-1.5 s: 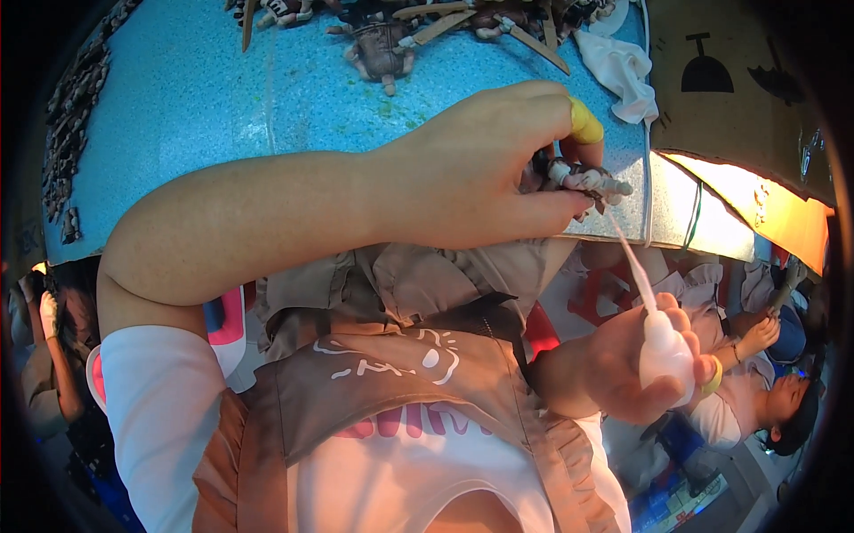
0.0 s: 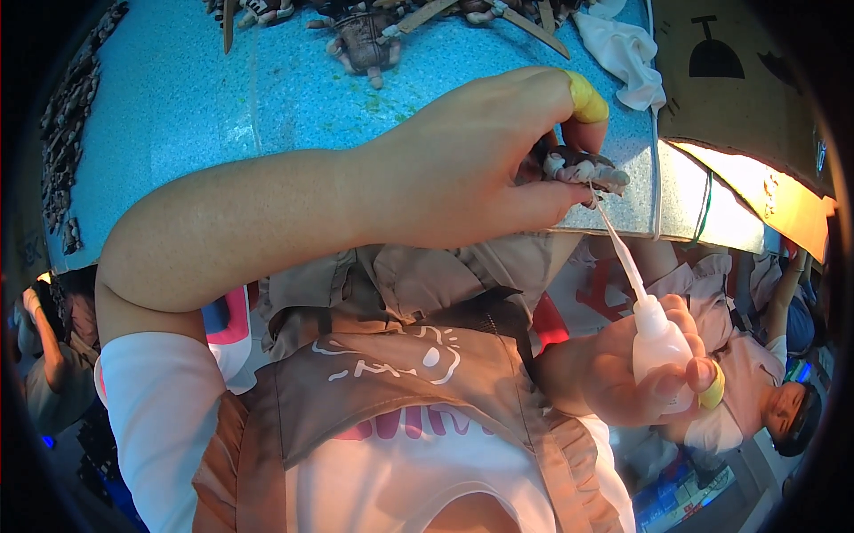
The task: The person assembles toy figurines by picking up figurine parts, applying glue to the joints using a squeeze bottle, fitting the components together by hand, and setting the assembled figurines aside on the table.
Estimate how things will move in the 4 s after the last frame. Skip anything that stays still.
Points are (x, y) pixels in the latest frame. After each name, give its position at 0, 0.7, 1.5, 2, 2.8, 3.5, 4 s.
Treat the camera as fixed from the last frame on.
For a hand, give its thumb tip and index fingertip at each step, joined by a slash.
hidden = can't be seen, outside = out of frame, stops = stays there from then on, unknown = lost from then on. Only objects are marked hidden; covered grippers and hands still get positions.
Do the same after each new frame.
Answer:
white glue squeeze bottle: (659, 342) (664, 339) (680, 351) (677, 339) (676, 337) (673, 333) (670, 330)
right hand: (671, 378)/(696, 364) (670, 393)/(699, 369) (684, 397)/(712, 381) (679, 381)/(709, 362) (680, 380)/(707, 362) (677, 378)/(701, 357) (671, 384)/(697, 367)

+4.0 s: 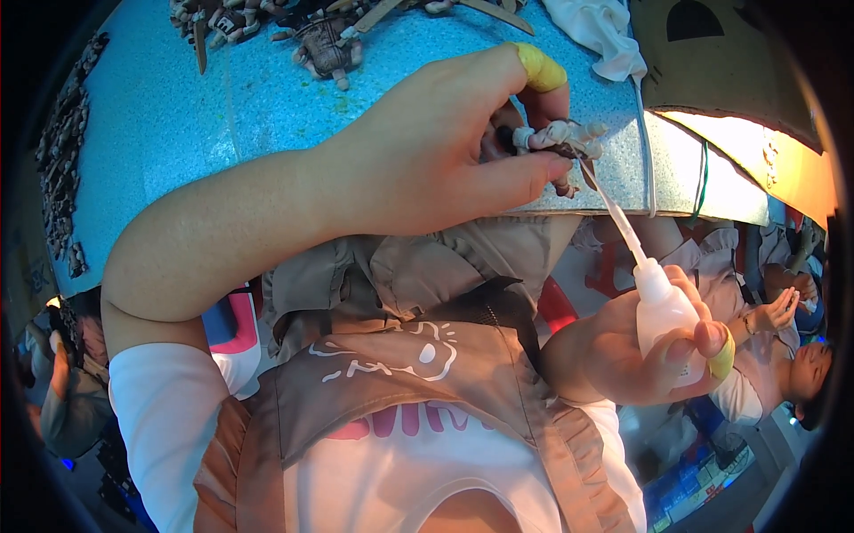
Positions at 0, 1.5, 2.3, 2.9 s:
brown and white toy figurine: (558, 140) (523, 160) (535, 182) (562, 208)
white glue squeeze bottle: (664, 309) (615, 110) (623, 114) (623, 114)
left hand: (551, 181)/(553, 113) (512, 184)/(522, 131) (512, 198)/(549, 162) (542, 238)/(579, 195)
right hand: (672, 367)/(700, 348) (585, 125)/(619, 117) (721, 124)/(728, 111) (589, 235)/(642, 218)

